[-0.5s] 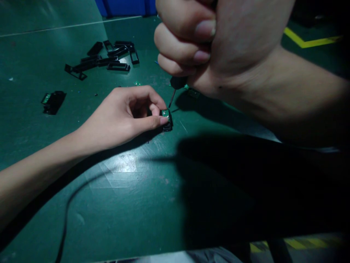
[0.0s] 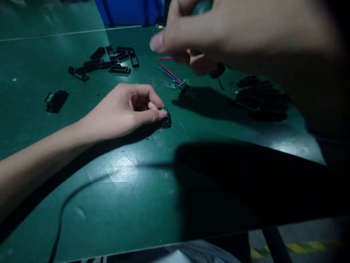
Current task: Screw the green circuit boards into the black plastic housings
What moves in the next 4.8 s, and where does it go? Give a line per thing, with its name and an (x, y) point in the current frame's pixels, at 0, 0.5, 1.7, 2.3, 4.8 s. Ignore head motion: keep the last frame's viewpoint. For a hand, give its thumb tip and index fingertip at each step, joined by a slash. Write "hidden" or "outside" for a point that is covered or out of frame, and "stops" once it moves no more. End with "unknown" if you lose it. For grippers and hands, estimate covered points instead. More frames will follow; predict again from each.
green-handled screwdriver: (209, 44) (187, 115) (184, 112) (185, 112) hidden
left hand: (170, 116)/(165, 113) (168, 114)/(163, 114) (166, 114)/(161, 114) (166, 119)/(160, 116) (165, 119)/(159, 120)
right hand: (153, 39)/(174, 59) (161, 132)/(166, 116) (156, 129)/(171, 119) (157, 128)/(167, 118) unknown

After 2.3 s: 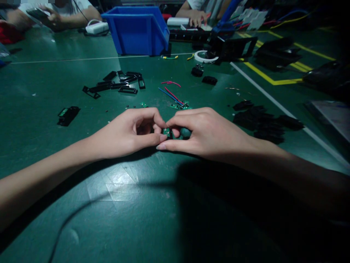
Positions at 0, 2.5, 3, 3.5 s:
green-handled screwdriver: (186, 132) hidden (173, 55) hidden

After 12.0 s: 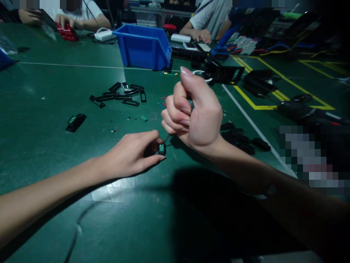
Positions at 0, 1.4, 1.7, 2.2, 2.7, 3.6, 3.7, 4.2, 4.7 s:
green-handled screwdriver: (189, 108) (185, 112) (186, 112) (186, 112) (186, 113) (177, 120) (174, 122) (189, 113) (194, 107)
right hand: (183, 62)/(191, 113) (173, 72)/(191, 116) (175, 74)/(194, 117) (175, 73)/(194, 116) (176, 74)/(192, 117) (163, 82)/(183, 123) (165, 77)/(181, 125) (187, 44)/(191, 112) (186, 65)/(201, 109)

